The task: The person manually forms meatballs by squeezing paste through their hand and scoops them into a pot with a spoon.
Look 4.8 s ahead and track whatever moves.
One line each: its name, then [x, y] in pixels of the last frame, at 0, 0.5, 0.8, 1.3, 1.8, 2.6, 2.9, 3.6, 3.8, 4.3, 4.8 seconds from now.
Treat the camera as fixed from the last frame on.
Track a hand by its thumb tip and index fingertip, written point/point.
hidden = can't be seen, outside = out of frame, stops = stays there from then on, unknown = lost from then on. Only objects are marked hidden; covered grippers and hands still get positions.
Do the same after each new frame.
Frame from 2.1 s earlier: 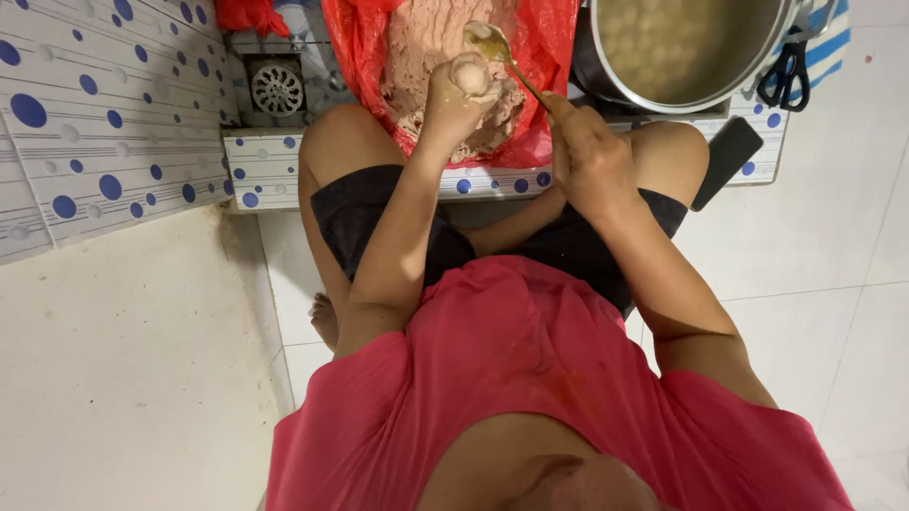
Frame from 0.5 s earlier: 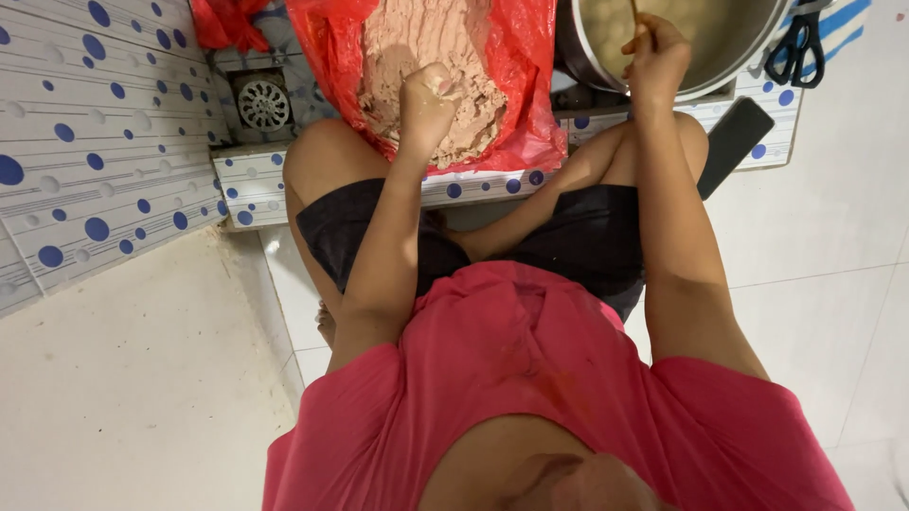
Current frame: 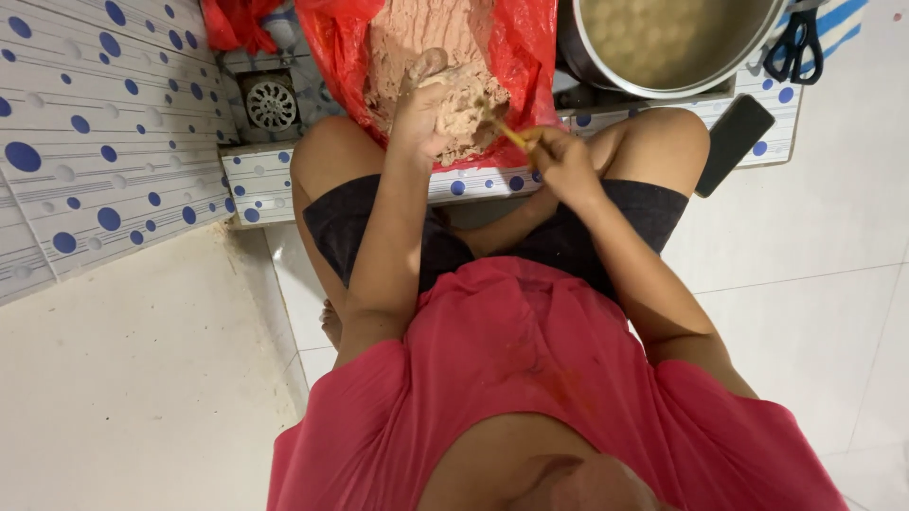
gold spoon: [504, 129] [487, 145] [490, 149] [494, 99] [471, 129] [479, 256] [481, 295] [469, 304] [478, 294] [541, 169] [495, 235]
left hand: [461, 84]/[466, 73] [438, 63]/[421, 53] [442, 70]/[439, 53] [430, 61]/[453, 63] [419, 60]/[444, 58] [462, 95]/[440, 73] [452, 87]/[435, 74] [447, 92]/[431, 66] [461, 87]/[442, 68] [468, 80]/[457, 68] [480, 87]/[456, 83]
right hand: [530, 147]/[518, 138] [516, 163]/[501, 157] [510, 161]/[495, 154] [526, 131]/[516, 110] [527, 155]/[497, 134] [518, 281]/[511, 298] [530, 303]/[535, 319] [519, 311]/[514, 326] [526, 306]/[518, 322] [564, 211]/[558, 218] [506, 300]/[508, 265]

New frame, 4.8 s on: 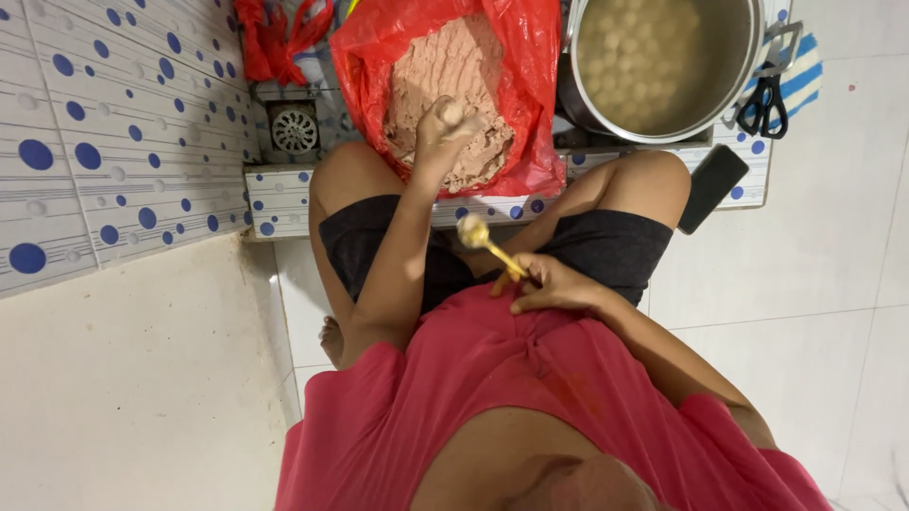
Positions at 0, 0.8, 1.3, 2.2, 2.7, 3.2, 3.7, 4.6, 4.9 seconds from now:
gold spoon: [497, 251] [537, 183] [597, 119] [627, 95] [627, 91] [557, 101] [503, 116] [530, 131] [637, 84]
raw meatball: [450, 112] [450, 116] hidden hidden [460, 121] [460, 121] [461, 122] [509, 108] [622, 58]
left hand: [489, 122]/[468, 118] [485, 123]/[467, 124] [487, 125]/[481, 108] [497, 123]/[489, 113] [488, 134]/[479, 116] [499, 125]/[486, 106] [499, 132]/[488, 119] [462, 132]/[477, 116] [454, 135]/[453, 131]
right hand: [505, 311]/[508, 280] [514, 221]/[531, 218] [571, 156]/[581, 151] [615, 120]/[608, 123] [617, 121]/[611, 115] [581, 139]/[575, 124] [543, 149]/[532, 127] [562, 163]/[549, 152] [649, 106]/[641, 98]

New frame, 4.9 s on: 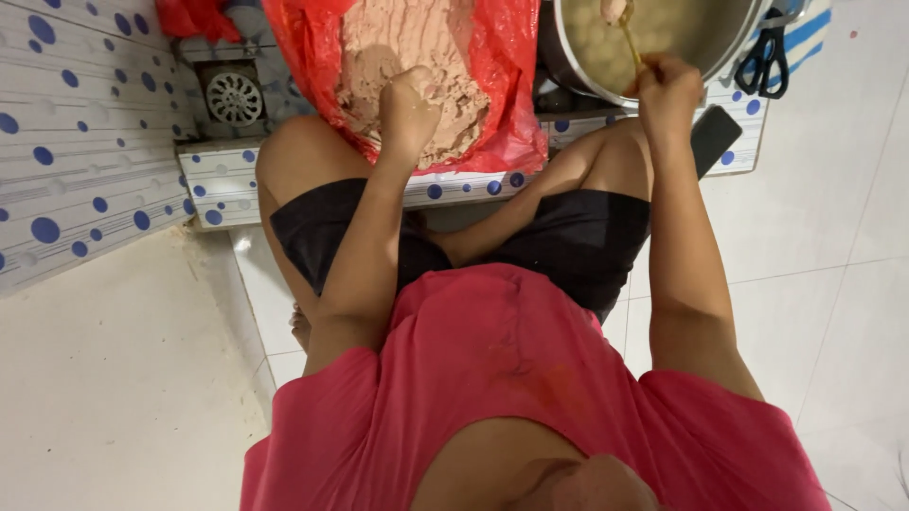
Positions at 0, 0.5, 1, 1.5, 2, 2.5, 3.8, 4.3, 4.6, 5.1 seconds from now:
gold spoon: [631, 41] [616, 12] [571, 56] [473, 134] [459, 138] [457, 108] [535, 92] [544, 114] [570, 102] [656, 62]
left hand: [423, 106]/[421, 102] [420, 103]/[419, 102] [425, 87]/[393, 88] [407, 60]/[437, 89] [405, 62]/[417, 59] [392, 55]/[423, 64] [400, 66]/[403, 62] [440, 98]/[428, 74] [460, 100]/[441, 96] [437, 84]/[434, 81]
right hand: [642, 68]/[634, 58] [627, 28]/[614, 16] [589, 87]/[581, 86] [494, 161]/[482, 157] [493, 185]/[480, 156] [520, 172]/[499, 138] [565, 124]/[555, 116] [565, 141]/[557, 133] [584, 134]/[578, 124] [655, 95]/[650, 80]

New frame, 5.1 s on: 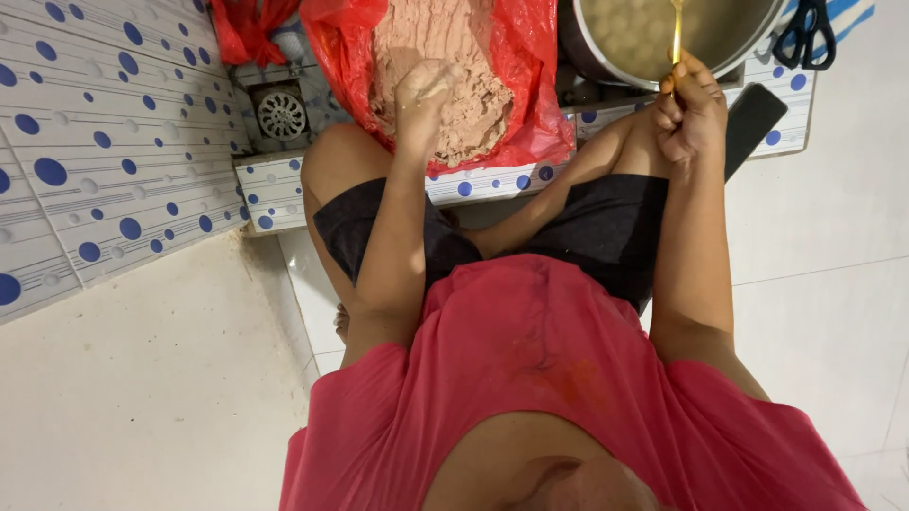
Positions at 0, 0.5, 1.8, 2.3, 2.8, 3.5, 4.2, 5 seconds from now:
gold spoon: [677, 31] [674, 38] [677, 31] [677, 27] [676, 31] [675, 23] [674, 21] [658, 32]
left hand: [458, 73]/[455, 70] [459, 88]/[441, 74] [460, 84]/[443, 72] [458, 63]/[458, 75] [460, 82]/[444, 67] [463, 86]/[446, 61] [460, 61]/[457, 88] [451, 91]/[454, 79]
right hand: [679, 64]/[672, 50] [674, 70]/[667, 56] [676, 64]/[670, 48] [674, 63]/[669, 47] [674, 61]/[670, 45] [672, 56]/[669, 39] [671, 55]/[668, 37] [661, 66]/[654, 57]

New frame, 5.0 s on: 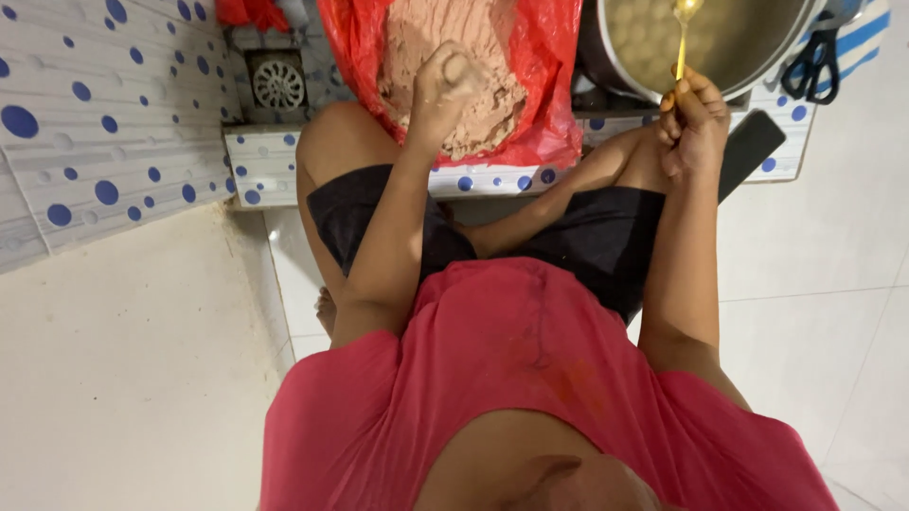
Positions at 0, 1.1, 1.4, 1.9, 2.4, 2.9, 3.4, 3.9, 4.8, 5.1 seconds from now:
gold spoon: [682, 47] [492, 90] [498, 109] [633, 57] [657, 32] [698, 57] [705, 66] [702, 68] [706, 74] [706, 78]
left hand: [469, 81]/[474, 68] [484, 84]/[477, 74] [468, 89]/[474, 88] [451, 87]/[453, 94] [449, 87]/[439, 90] [464, 70]/[439, 87] [447, 109]/[450, 88] [443, 144]/[454, 61] [434, 127]/[439, 76] [439, 131]/[444, 89]
right hand: [681, 81]/[674, 71] [527, 122]/[516, 102] [526, 136]/[511, 124] [652, 89]/[635, 94] [663, 36]/[653, 21] [702, 84]/[699, 71] [706, 93]/[700, 77] stops

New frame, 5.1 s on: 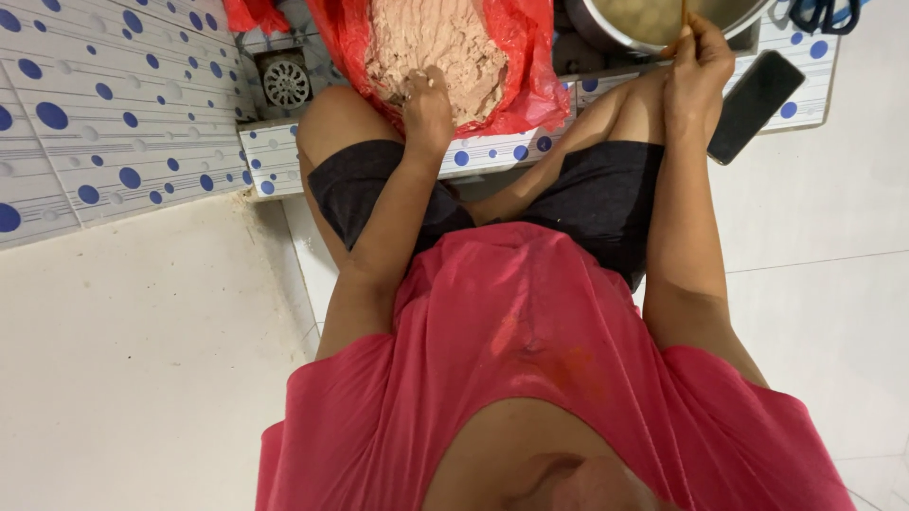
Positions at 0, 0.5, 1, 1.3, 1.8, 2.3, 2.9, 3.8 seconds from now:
gold spoon: [685, 14] [687, 25] [687, 25] [691, 28] [676, 52] [688, 35] [685, 27] [683, 18]
handful of pink meat paste: hidden hidden hidden [456, 98] [408, 50] [387, 24] [416, 39] [399, 44]
left hand: [431, 108]/[430, 66] [452, 119]/[444, 97] [463, 130]/[458, 92] [479, 116]/[458, 81] [417, 86]/[421, 33] [384, 16]/outside [453, 85]/[440, 27] [416, 38]/[402, 14]
right hand: [688, 30]/[681, 12] [691, 29]/[678, 19] [692, 26]/[682, 14] [695, 28]/[688, 16] [691, 48]/[674, 65] [694, 32]/[678, 27] [688, 31]/[681, 14] [687, 33]/[684, 15]

